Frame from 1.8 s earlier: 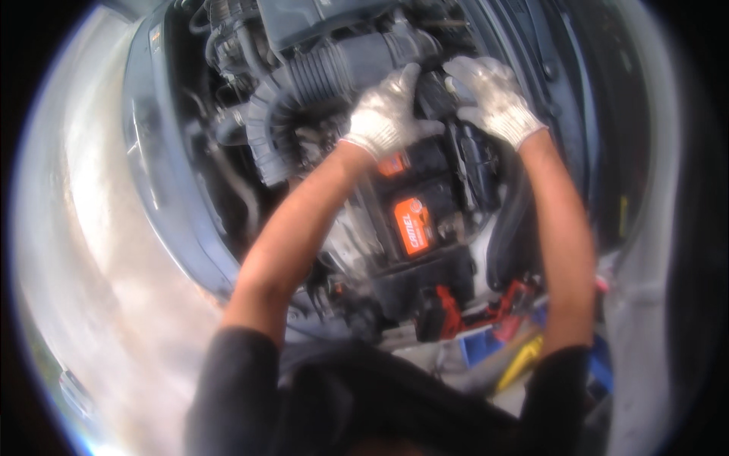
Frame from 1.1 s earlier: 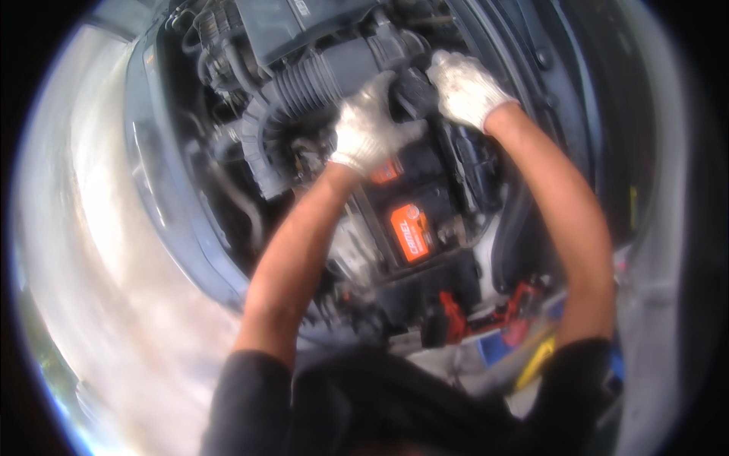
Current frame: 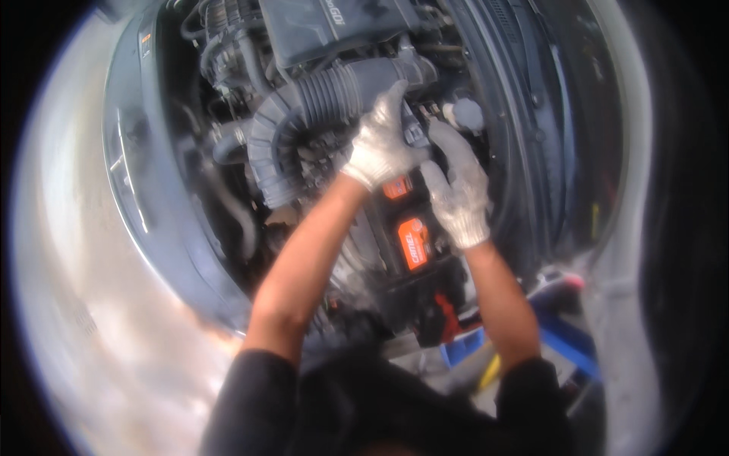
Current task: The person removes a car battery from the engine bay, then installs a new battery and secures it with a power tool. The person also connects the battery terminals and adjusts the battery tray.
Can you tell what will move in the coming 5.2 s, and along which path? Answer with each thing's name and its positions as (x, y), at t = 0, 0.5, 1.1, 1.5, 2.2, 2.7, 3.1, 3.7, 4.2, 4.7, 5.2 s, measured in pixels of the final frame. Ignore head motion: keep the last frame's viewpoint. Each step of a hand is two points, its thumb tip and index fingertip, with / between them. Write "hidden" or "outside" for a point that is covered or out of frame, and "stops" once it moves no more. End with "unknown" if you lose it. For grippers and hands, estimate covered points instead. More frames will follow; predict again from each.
black plastic battery terminal cover: (410, 125) (399, 115) (394, 106) (393, 127) (414, 114) (404, 126) (408, 128) (405, 133) (379, 146) (379, 149) (388, 140)
left hand: (423, 148)/(397, 82) (419, 138)/(394, 78) (421, 128)/(384, 65) (411, 150)/(385, 85) (426, 147)/(395, 94) (405, 160)/(398, 101) (401, 157)/(398, 101) (403, 158)/(397, 103) (397, 165)/(386, 126) (398, 167)/(387, 125) (421, 252)/(432, 240)
right hand: (433, 159)/(440, 130) (435, 141)/(434, 125) (428, 138)/(429, 122) (434, 152)/(432, 144) (437, 149)/(435, 137) (435, 162)/(426, 150) (433, 164)/(424, 154) (439, 151)/(425, 142) (434, 142)/(427, 130) (428, 141)/(423, 128) (453, 239)/(452, 229)

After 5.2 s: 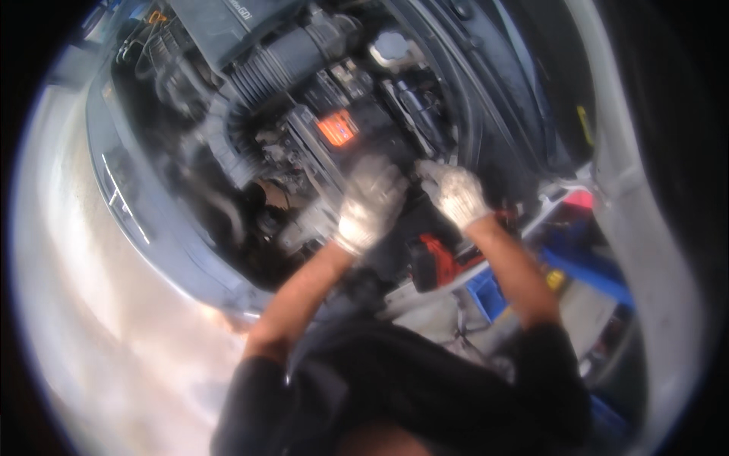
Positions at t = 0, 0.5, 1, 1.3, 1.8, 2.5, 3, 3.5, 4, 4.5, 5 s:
red cordless impact wrench: (461, 261) (461, 261) (461, 261) (461, 261) (461, 261) (471, 242) (449, 368) (441, 399) (441, 401) (451, 283) (448, 264)
chrome socket bit: hidden hidden hidden hidden hidden (178, 339) (248, 378) (356, 411) (369, 380) (414, 201) (412, 183)
left hand: (394, 194)/(400, 178) (402, 192)/(407, 179) (209, 288)/(205, 282) (130, 206)/(127, 199) (132, 178)/(135, 175) (184, 349)/(174, 318) (287, 410)/(294, 370) (340, 424)/(352, 395) (368, 392)/(371, 376) (426, 189)/(436, 194) (423, 177)/(435, 180)
right hand: (426, 174)/(423, 164) (427, 170)/(421, 161) (354, 235)/(358, 214) (246, 279)/(248, 265) (268, 281)/(275, 266) (478, 218)/(469, 220) (451, 343)/(449, 334) (427, 373)/(430, 366) (441, 377)/(444, 372) (436, 293)/(433, 280) (434, 280)/(423, 270)

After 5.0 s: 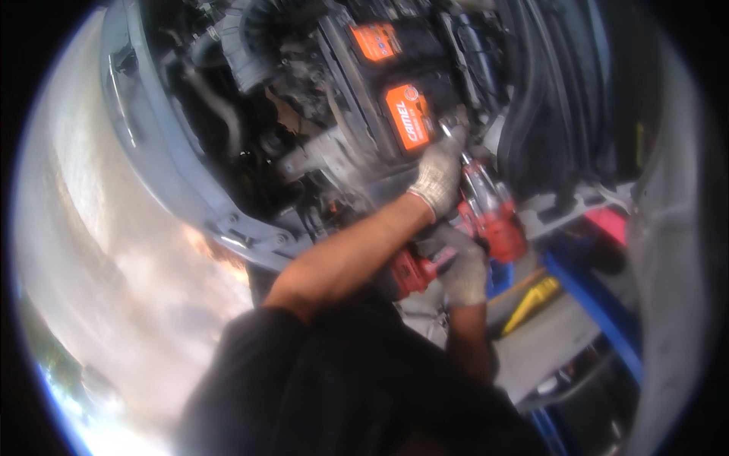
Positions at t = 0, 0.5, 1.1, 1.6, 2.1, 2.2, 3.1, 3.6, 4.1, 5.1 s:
red cordless impact wrench: (467, 234) (466, 235) (466, 235) (478, 249) (560, 89) (553, 56) (549, 29) (555, 35) (553, 31) (514, 252)
chrome socket bit: (448, 131) (447, 132) (449, 131) (461, 145) (439, 14) (423, 6) hidden hidden hidden (576, 189)
left hand: (461, 128)/(473, 136) (468, 126)/(474, 135) (471, 156)/(470, 131) (475, 167)/(476, 158) (490, 27)/(492, 15) outside outside outside outside (392, 63)/(350, 31)
right hand: (443, 248)/(434, 232) (434, 250)/(430, 229) (429, 251)/(427, 231) (455, 253)/(453, 250) (545, 125)/(539, 119) (545, 87)/(540, 90) (542, 55)/(538, 49) (548, 57)/(539, 45) (558, 52)/(543, 30) (528, 247)/(532, 234)

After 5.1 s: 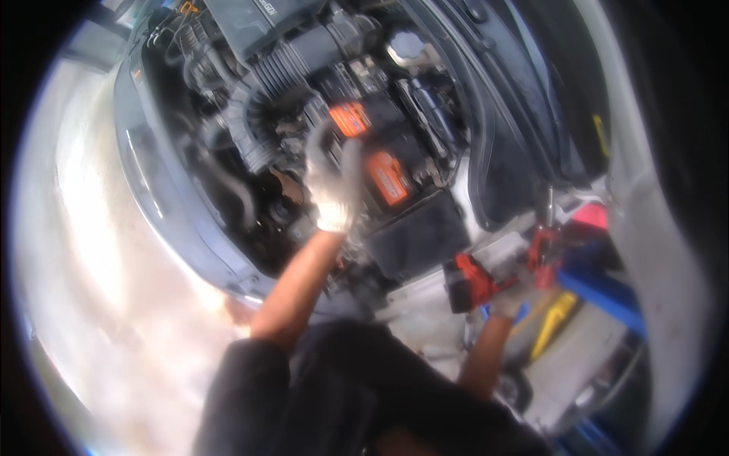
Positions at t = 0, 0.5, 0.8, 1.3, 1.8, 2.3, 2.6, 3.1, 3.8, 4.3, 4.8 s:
red cordless impact wrench: (508, 274) (499, 255) (500, 257) (498, 255) (499, 250) (498, 245) (490, 251) stops
black plastic battery terminal cover: (337, 87) (352, 75) (364, 81) (367, 79) (362, 75) stops
chrome socket bit: (550, 199) (520, 176) (522, 181) (520, 177) (519, 173) (518, 170) (519, 170) hidden hidden hidden hidden
left hand: (363, 139)/(328, 117) (385, 85)/(369, 52) (385, 91)/(383, 65) (384, 86)/(376, 69) (362, 95)/(336, 69) (369, 140)/(332, 110) (325, 209)/(309, 186) (272, 289)/(251, 286) (272, 288)/(251, 285) (273, 286)/(254, 283) (341, 221)/(328, 205)
right hand: (518, 265)/(519, 253) (507, 249)/(505, 237) (509, 247)/(504, 234) (510, 242)/(503, 230) (514, 234)/(505, 226) (509, 242)/(516, 233) (486, 208)/(496, 198) (431, 115)/(430, 112) (430, 115)/(430, 107) (434, 111)/(432, 102) (442, 118)/(438, 105)

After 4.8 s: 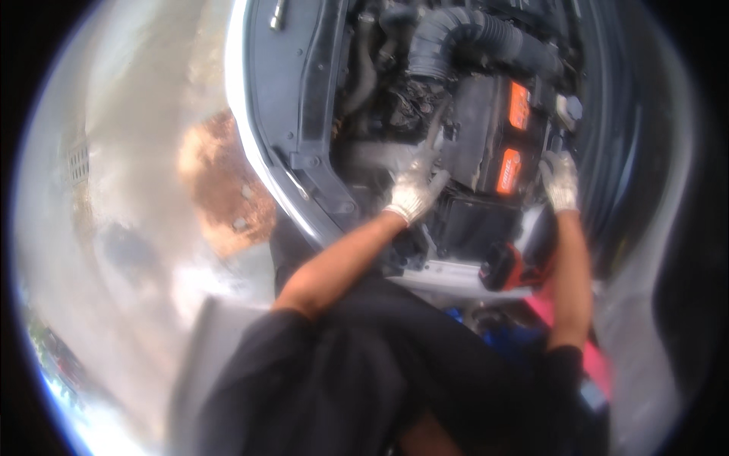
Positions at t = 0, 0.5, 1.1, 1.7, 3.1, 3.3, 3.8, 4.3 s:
left hand: (438, 172)/(433, 151) (482, 195)/(458, 160) (453, 187)/(442, 164) (450, 196)/(445, 168) (451, 193)/(444, 167) (452, 193)/(444, 164) (446, 192)/(441, 167) (452, 195)/(456, 175)
right hand: (544, 163)/(547, 153) (550, 175)/(553, 164) (550, 171)/(552, 163) (548, 171)/(550, 159) (548, 171)/(551, 158) (548, 170)/(549, 158) (607, 196)/(608, 193) (467, 150)/(465, 149)

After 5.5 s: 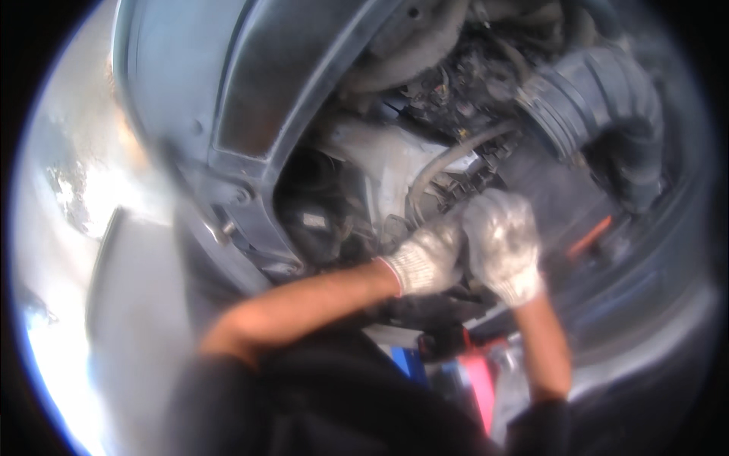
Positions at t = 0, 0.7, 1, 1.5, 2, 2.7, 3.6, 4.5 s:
black metal battery bracket: hidden hidden hidden hidden hidden hidden (417, 241) (461, 354)
left hand: (460, 263)/(470, 215) (457, 241)/(457, 211) (388, 318)/(400, 287) (332, 357)/(338, 354) (336, 302)/(334, 302) (410, 296)/(408, 293) (405, 296)/(403, 295) (453, 352)/(455, 346)
right hand: (486, 227)/(482, 215) (507, 206)/(506, 196) (396, 328)/(406, 320) (334, 373)/(351, 371) (332, 328)/(337, 327) (393, 318)/(395, 317) (406, 248)/(405, 248) (461, 360)/(465, 358)

